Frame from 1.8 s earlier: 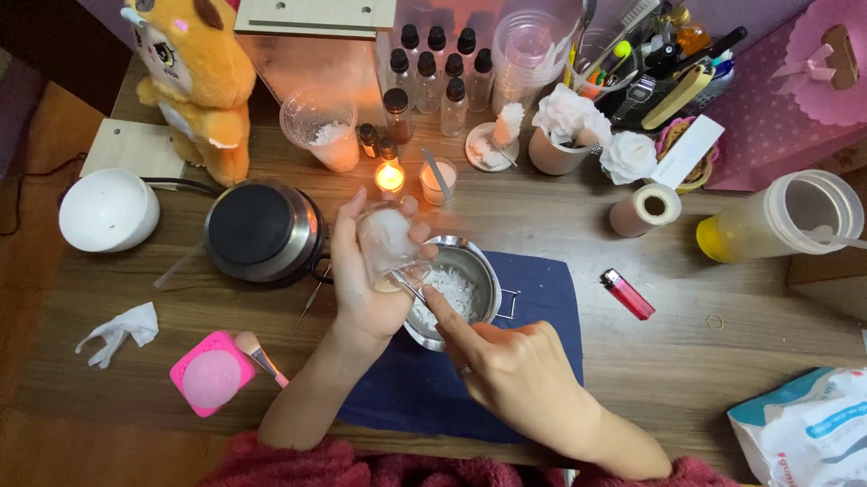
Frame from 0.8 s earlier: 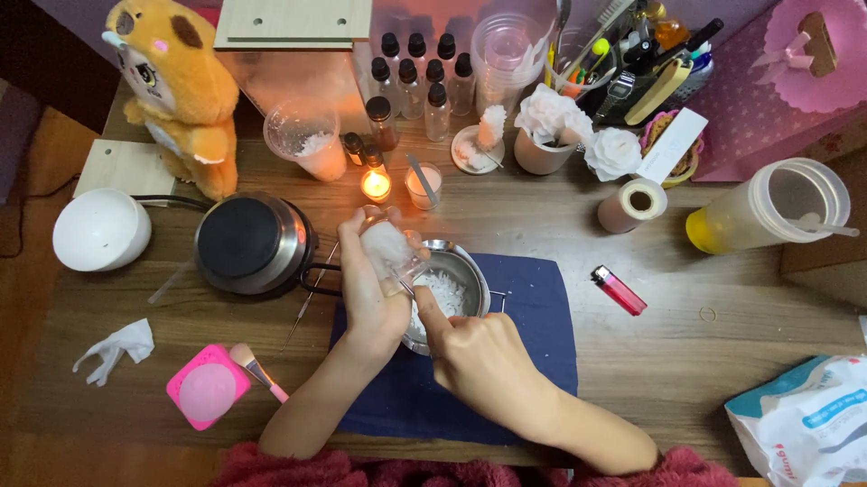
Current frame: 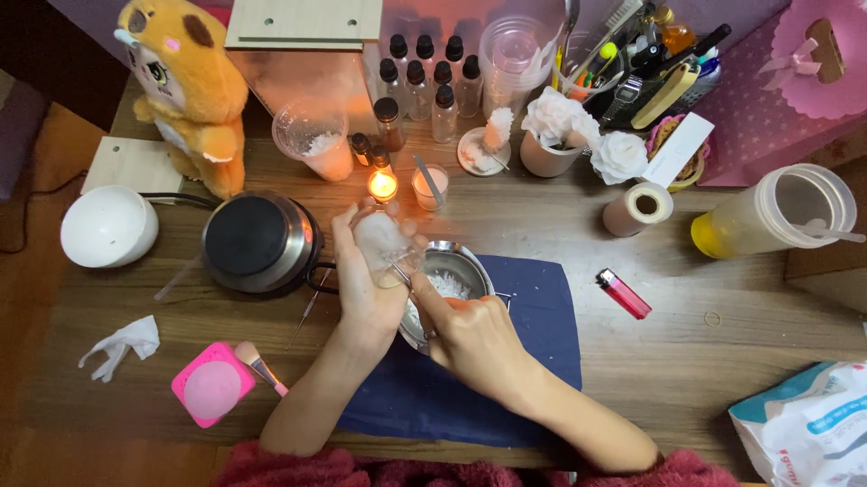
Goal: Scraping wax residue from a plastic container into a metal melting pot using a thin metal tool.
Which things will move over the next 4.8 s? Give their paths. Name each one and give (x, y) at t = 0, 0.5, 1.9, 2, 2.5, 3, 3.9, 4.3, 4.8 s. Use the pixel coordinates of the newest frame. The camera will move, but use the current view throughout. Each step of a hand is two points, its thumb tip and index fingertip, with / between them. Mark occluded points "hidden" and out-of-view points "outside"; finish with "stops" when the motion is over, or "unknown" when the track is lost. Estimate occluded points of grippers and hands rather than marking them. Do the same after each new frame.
small clear container with white wax: (383, 245) (373, 239) (407, 247) (408, 247) (408, 246) (397, 237) (368, 238) (343, 228) (409, 267)
thin metal spatula tool: (402, 275) (406, 287) (424, 288) (426, 288) (423, 278) (418, 275) (402, 274) (405, 288) (490, 277)
left hand: (356, 201)/(375, 201) (348, 195)/(356, 201) (369, 203)/(404, 211) (371, 204)/(398, 210) (371, 209)/(393, 215) (361, 178)/(398, 181) (342, 198)/(362, 192) (320, 180)/(345, 169) (454, 258)/(461, 249)
right hand: (435, 314)/(414, 289) (446, 319)/(420, 297) (476, 339)/(435, 298) (473, 338)/(435, 294) (467, 333)/(430, 280) (430, 294)/(414, 283) (415, 301)/(397, 291) (429, 311)/(414, 299) (517, 297)/(503, 281)

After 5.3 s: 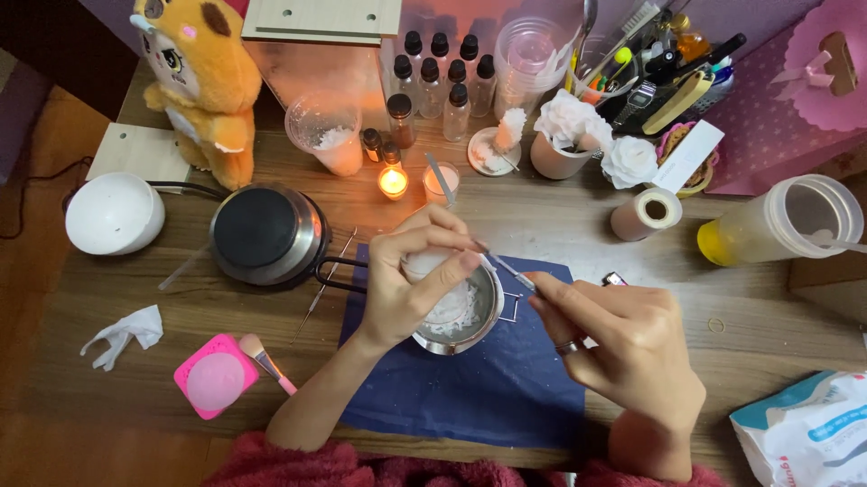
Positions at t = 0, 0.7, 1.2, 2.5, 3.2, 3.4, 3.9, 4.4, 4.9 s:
small clear container with white wax: (428, 269) (363, 249) (390, 257) (407, 255) (390, 255) (399, 256) (428, 267) (407, 265) (395, 263)
thin metal spatula tool: (515, 275) (460, 324) (425, 298) (424, 287) (428, 293) (429, 290) (444, 294) (425, 284) (414, 282)
left hand: (480, 257)/(479, 253) (343, 193)/(358, 201) (368, 197)/(375, 208) (387, 201)/(395, 212) (367, 196)/(371, 203) (381, 197)/(385, 204) (416, 211)/(421, 225) (392, 208)/(398, 220) (376, 209)/(387, 218)
right hand: (539, 297)/(529, 277) (495, 360)/(477, 327) (472, 351)/(442, 303) (473, 345)/(433, 290) (472, 347)/(439, 300) (471, 343)/(440, 292) (498, 363)/(449, 299) (479, 354)/(429, 286) (471, 347)/(420, 289)

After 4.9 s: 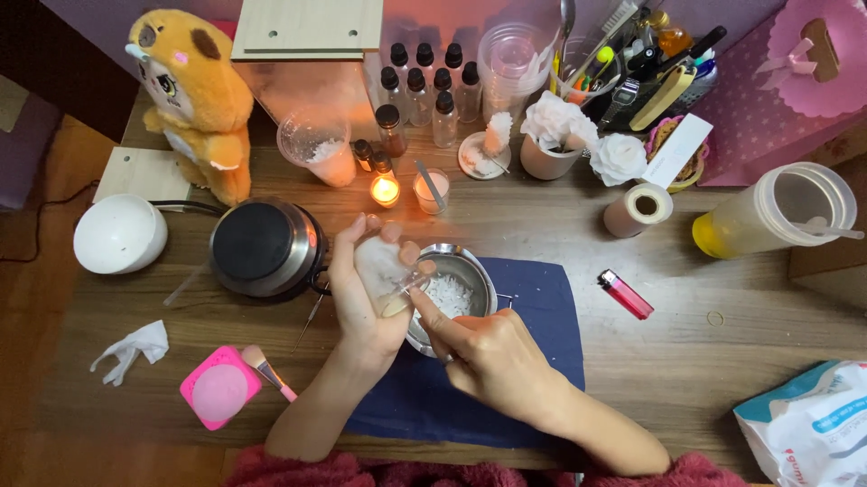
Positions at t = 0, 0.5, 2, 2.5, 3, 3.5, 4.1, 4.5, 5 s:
small clear container with white wax: (385, 272) (378, 272) (368, 263) (393, 271) (407, 268) (397, 258) (396, 254) (391, 252) (371, 246)
thin metal spatula tool: (405, 289) (400, 287) (403, 292) (415, 294) (422, 288) (414, 279) (411, 271) (408, 271) (397, 273)
left hand: (364, 220)/(375, 228) (355, 216)/(365, 225) (342, 205)/(354, 219) (373, 216)/(378, 236) (387, 220)/(396, 239) (374, 208)/(385, 214) (375, 200)/(390, 208) (376, 198)/(391, 203) (348, 192)/(365, 196)
right hand: (464, 351)/(411, 296) (439, 326)/(408, 295) (442, 336)/(415, 295) (477, 355)/(423, 297) (474, 356)/(424, 299) (450, 324)/(414, 291) (451, 327)/(413, 282) (448, 321)/(412, 281) (438, 305)/(403, 279)

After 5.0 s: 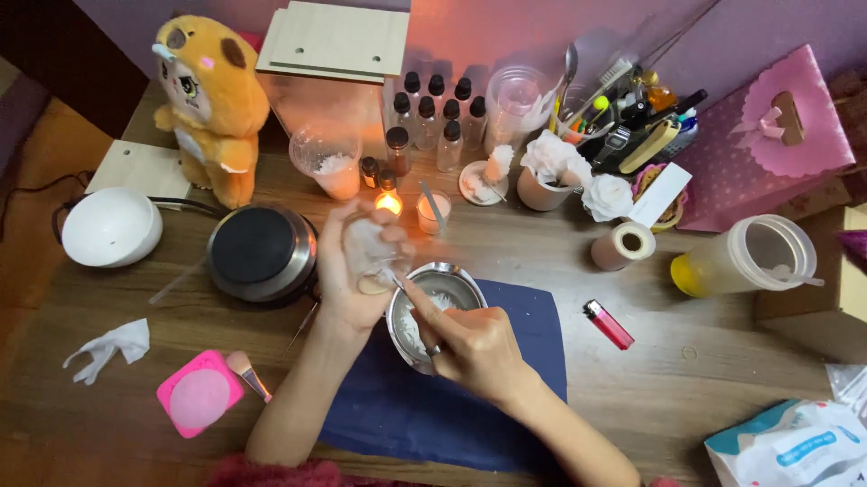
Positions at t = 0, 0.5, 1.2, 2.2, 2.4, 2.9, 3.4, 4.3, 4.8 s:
small clear container with white wax: (371, 254) (386, 272) (420, 294) (422, 291) (415, 286) (411, 276) (396, 279) (401, 290) (407, 296)
thin metal spatula tool: (397, 280) (443, 327) (494, 322) (461, 285) (446, 308) (441, 310) (416, 320) (414, 332) (414, 336)
left hand: (354, 200)/(370, 206) (365, 223)/(378, 230) (404, 238)/(422, 254) (405, 236)/(423, 252) (396, 233)/(410, 244) (398, 224)/(412, 234) (368, 221)/(401, 226) (382, 243)/(392, 249) (391, 255)/(404, 266)
right hand: (433, 314)/(403, 286) (501, 343)/(450, 319) (460, 326)/(498, 333) (473, 317)/(459, 317) (486, 313)/(467, 319) (477, 335)/(470, 339) (447, 343)/(425, 333) (427, 351)/(423, 334) (425, 351)/(418, 336)

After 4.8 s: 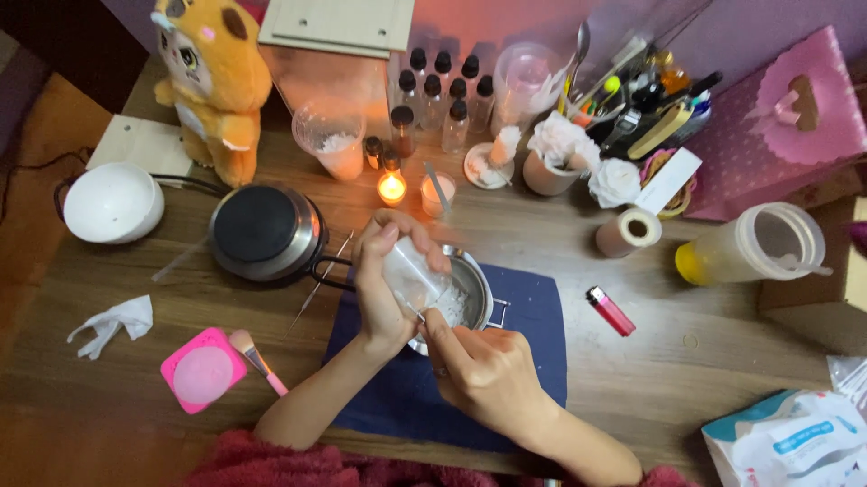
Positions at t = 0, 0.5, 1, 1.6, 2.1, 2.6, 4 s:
small clear container with white wax: (413, 275) (399, 274) (403, 274) (409, 272) (412, 276) (418, 260) (366, 248)
thin metal spatula tool: (420, 315) (425, 321) (422, 314) (424, 307) (424, 302) (422, 290) (401, 287)
left hand: (398, 233)/(410, 245) (345, 216)/(402, 232) (370, 229)/(405, 246) (375, 237)/(408, 243) (376, 237)/(410, 245) (389, 223)/(419, 223) (326, 209)/(343, 213)
right hand: (430, 331)/(424, 316) (436, 338)/(428, 318) (437, 328)/(426, 316) (430, 322)/(426, 308) (437, 322)/(425, 302) (432, 304)/(426, 311) (406, 291)/(419, 329)

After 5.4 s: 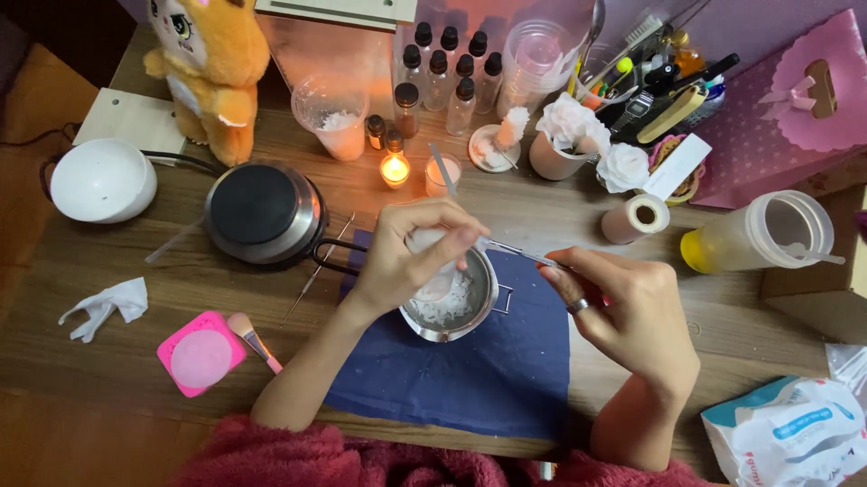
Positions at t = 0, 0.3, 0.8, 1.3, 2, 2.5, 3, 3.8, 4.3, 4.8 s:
small clear container with white wax: (431, 261) (433, 262) (433, 260) (386, 212) (382, 250) (374, 253) (399, 265) (405, 266) (402, 253) (386, 249)
thin metal spatula tool: (527, 254) (532, 255) (542, 254) (488, 286) (438, 272) (436, 274) (447, 280) (446, 274) (447, 268) (440, 273)
left hand: (480, 236)/(489, 244) (486, 241)/(492, 241) (479, 258)/(493, 242) (345, 182)/(375, 163) (327, 205)/(357, 206) (321, 218)/(346, 217) (360, 228)/(378, 230) (382, 213)/(395, 219) (367, 205)/(382, 211) (341, 206)/(359, 208)
right hand: (551, 269)/(544, 268) (558, 268)/(549, 267) (564, 270)/(555, 257) (519, 290)/(512, 292) (477, 287)/(457, 267) (503, 296)/(457, 271) (489, 295)/(461, 277) (478, 286)/(460, 277) (486, 281)/(461, 272) (474, 285)/(460, 280)

